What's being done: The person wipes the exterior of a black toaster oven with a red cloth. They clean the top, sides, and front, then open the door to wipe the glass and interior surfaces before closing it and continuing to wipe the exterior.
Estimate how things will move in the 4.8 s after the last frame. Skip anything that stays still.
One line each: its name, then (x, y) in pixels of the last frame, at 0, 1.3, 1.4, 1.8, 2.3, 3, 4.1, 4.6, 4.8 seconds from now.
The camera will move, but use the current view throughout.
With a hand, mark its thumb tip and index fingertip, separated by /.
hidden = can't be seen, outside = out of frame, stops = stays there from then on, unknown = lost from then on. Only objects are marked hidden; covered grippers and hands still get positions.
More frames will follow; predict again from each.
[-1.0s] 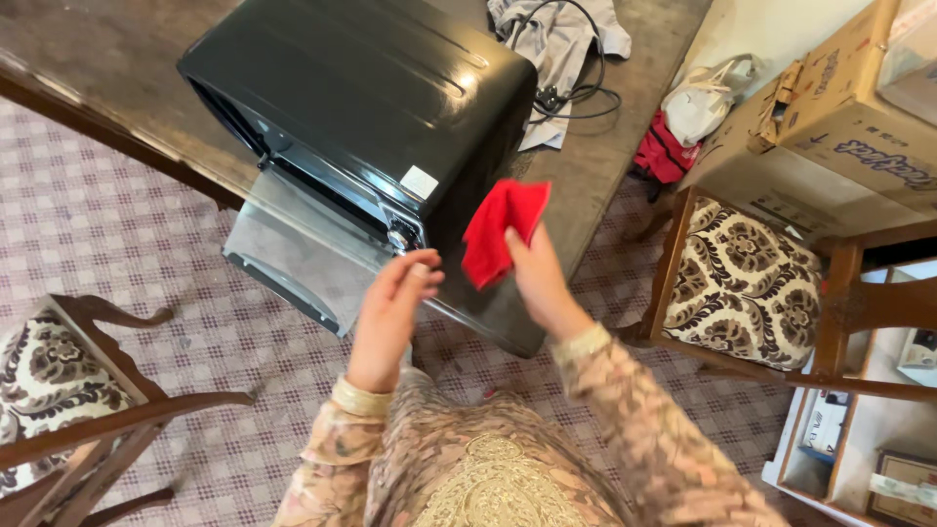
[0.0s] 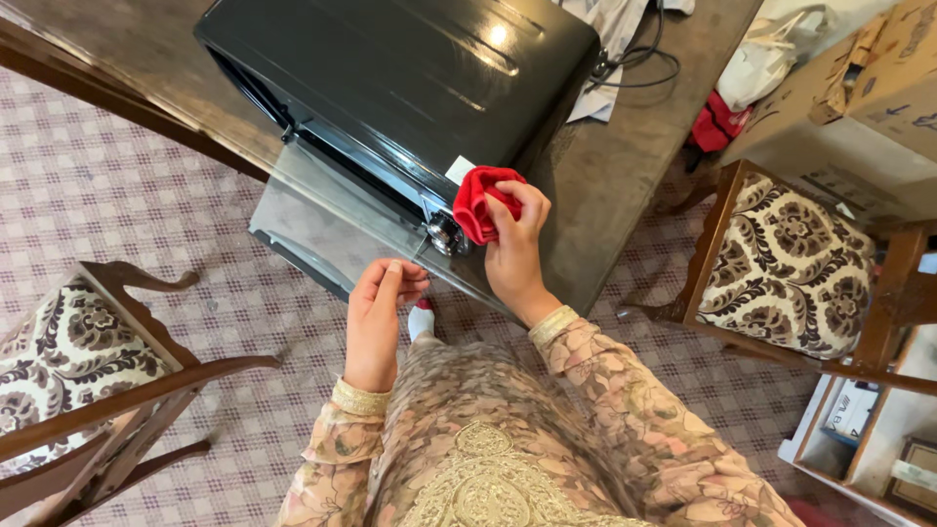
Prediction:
red cloth: (482, 202) (415, 319) (423, 330) (463, 361) (536, 359) (545, 387) (408, 326) (402, 263) (410, 256)
left hand: (393, 266)/(415, 274) (354, 332)/(368, 333) (359, 332)/(373, 334) (431, 348)/(444, 340) (530, 381)/(520, 372) (530, 393)/(517, 386) (363, 309)/(391, 323) (339, 253)/(367, 257) (334, 239)/(374, 227)
right hand: (493, 227)/(483, 198) (429, 328)/(426, 293) (438, 341)/(425, 311) (481, 343)/(459, 326) (557, 355)/(543, 323) (570, 387)/(565, 374) (416, 325)/(398, 297) (403, 260)/(402, 242) (409, 253)/(408, 240)

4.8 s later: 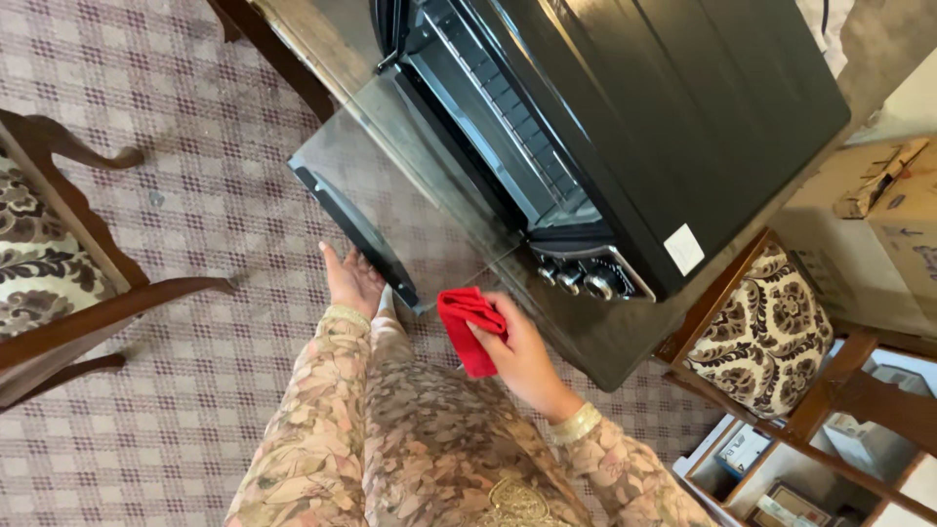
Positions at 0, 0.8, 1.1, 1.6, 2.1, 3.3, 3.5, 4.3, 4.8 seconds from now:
red cloth: (470, 328) (467, 343) (512, 377) (580, 418) (619, 451) outside outside outside (744, 510)
glass toaster oven door: (401, 195) (359, 217) (374, 211) (407, 209) (466, 182) (515, 288) stops
left hand: (321, 246)/(368, 235) (286, 241)/(337, 234) (316, 233)/(350, 232) (376, 210)/(393, 229) (465, 182)/(468, 190) outside outside outside (725, 490)/(710, 438)
right hand: (472, 326)/(468, 306) (465, 329)/(466, 312) (517, 355)/(513, 338) (590, 389)/(584, 373) (639, 424)/(631, 402) outside/(667, 518) outside outside (791, 512)/(777, 486)

